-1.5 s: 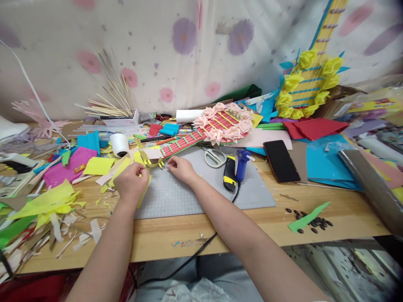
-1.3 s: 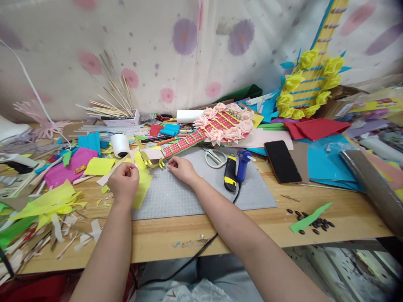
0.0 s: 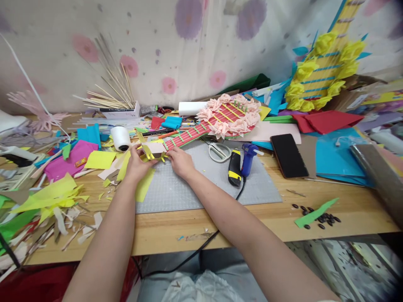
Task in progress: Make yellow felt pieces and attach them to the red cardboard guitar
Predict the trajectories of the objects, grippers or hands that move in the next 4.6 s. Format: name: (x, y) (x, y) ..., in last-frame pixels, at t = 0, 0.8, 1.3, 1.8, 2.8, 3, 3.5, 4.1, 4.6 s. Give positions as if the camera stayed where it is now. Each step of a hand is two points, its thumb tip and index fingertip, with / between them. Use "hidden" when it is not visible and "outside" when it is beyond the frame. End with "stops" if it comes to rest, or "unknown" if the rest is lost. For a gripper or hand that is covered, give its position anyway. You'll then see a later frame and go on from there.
left hand: (157, 160)/(142, 144) (157, 161)/(141, 144) (157, 161)/(142, 145) (146, 160)/(138, 153) (147, 158)/(144, 160) (147, 159)/(144, 160) (145, 161)/(135, 156) (149, 159)/(144, 158) (147, 158)/(143, 157)
right hand: (168, 156)/(165, 157) (163, 162)/(164, 163) (162, 165)/(164, 162) (152, 160)/(154, 156) (152, 158)/(153, 156) (152, 158)/(153, 156) (170, 159)/(170, 153) (152, 159)/(153, 156) (153, 157)/(152, 156)

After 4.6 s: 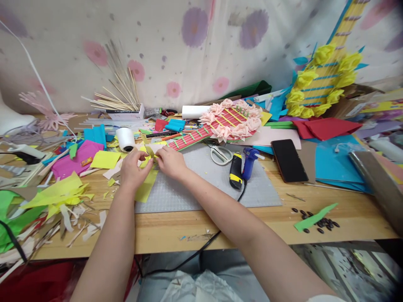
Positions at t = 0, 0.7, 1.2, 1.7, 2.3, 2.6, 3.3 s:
red cardboard guitar with pink flowers: (212, 129) (211, 129) (213, 129) (213, 128) (212, 129) (212, 125) (200, 105)
left hand: (151, 159)/(148, 158) (149, 160)/(147, 159) (157, 162)/(142, 147) (155, 160)/(139, 144) (152, 162)/(133, 149) (147, 161)/(125, 147) (161, 133)/(167, 133)
right hand: (157, 158)/(156, 157) (156, 158)/(156, 157) (189, 158)/(189, 155) (192, 158)/(191, 157) (193, 140)/(196, 141) (188, 138)/(192, 138) (169, 128)/(172, 129)

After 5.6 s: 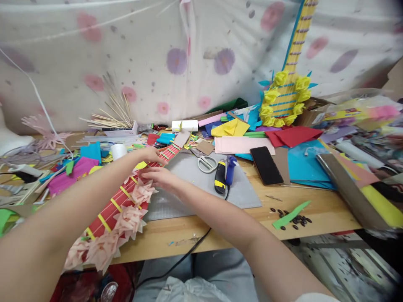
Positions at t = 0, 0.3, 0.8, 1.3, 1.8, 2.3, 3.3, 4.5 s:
red cardboard guitar with pink flowers: (125, 198) (120, 168) (112, 173) (113, 173) stops
left hand: (166, 162)/(159, 161) (161, 170)/(159, 166) (169, 165)/(164, 153) (185, 166)/(181, 166) (184, 166)/(182, 165) (181, 166)/(181, 166) (174, 165)/(166, 154) (192, 158)/(183, 149)
right hand: (141, 176)/(137, 175) (174, 175)/(171, 175) (195, 175)/(198, 176) (188, 169)/(189, 168) (186, 165)/(188, 166) (188, 165)/(186, 165) (192, 164)/(194, 165) (195, 157)/(195, 156)

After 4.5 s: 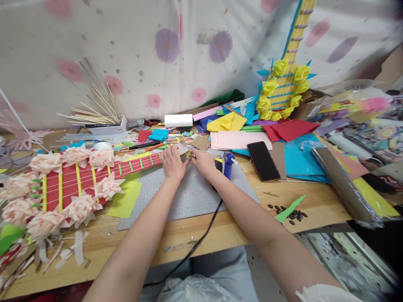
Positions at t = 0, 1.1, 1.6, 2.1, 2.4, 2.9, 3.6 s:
red cardboard guitar with pink flowers: (98, 174) (97, 174) (98, 177) (97, 176) (79, 173) (80, 165) (93, 124)
left hand: (188, 157)/(178, 147) (188, 157)/(180, 140) (154, 168)/(148, 145) (146, 166)/(144, 149) (134, 161)/(130, 146) (134, 160)/(132, 149) (159, 114)/(144, 98)
right hand: (191, 156)/(190, 154) (193, 155)/(191, 153) (195, 165)/(195, 158) (195, 166)/(196, 161) (195, 165)/(195, 162) (195, 166)/(196, 162) (194, 166)/(194, 165)

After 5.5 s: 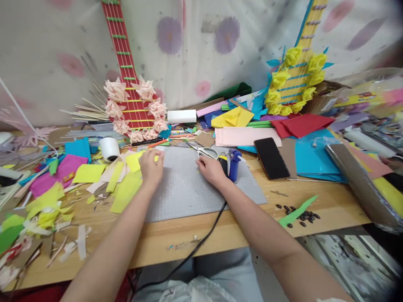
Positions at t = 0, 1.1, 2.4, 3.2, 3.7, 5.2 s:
blue hot glue gun: (234, 164) (245, 154) (243, 161) stops
black and yellow utility knife: (223, 165) (223, 165) (223, 169) (204, 144) stops
large yellow felt sheet: (127, 191) (127, 191) (128, 197) (125, 197) (123, 197) (122, 198)
left hand: (162, 153)/(161, 156) (163, 173)/(165, 167) (136, 185)/(129, 176) (134, 186)/(124, 172) (122, 180)/(120, 169) (136, 153)/(129, 152)
right hand: (197, 161)/(197, 164) (243, 165)/(237, 159) (220, 173)/(225, 160) (189, 162)/(188, 153) (195, 162)/(194, 155) (170, 185)/(164, 174)

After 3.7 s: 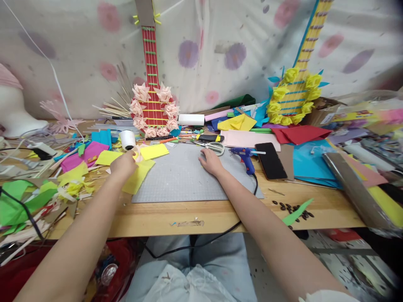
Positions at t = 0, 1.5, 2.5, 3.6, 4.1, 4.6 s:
small yellow felt strip: hidden (156, 138) (187, 163) stops
left hand: (137, 165)/(136, 156) (152, 142)/(146, 141) (179, 168)/(181, 164) (173, 168)/(178, 158) stops
right hand: (200, 158)/(200, 152) (178, 171)/(173, 163) (196, 167)/(195, 168) (283, 203)/(278, 195) (279, 197)/(276, 193) (281, 206)/(275, 202)

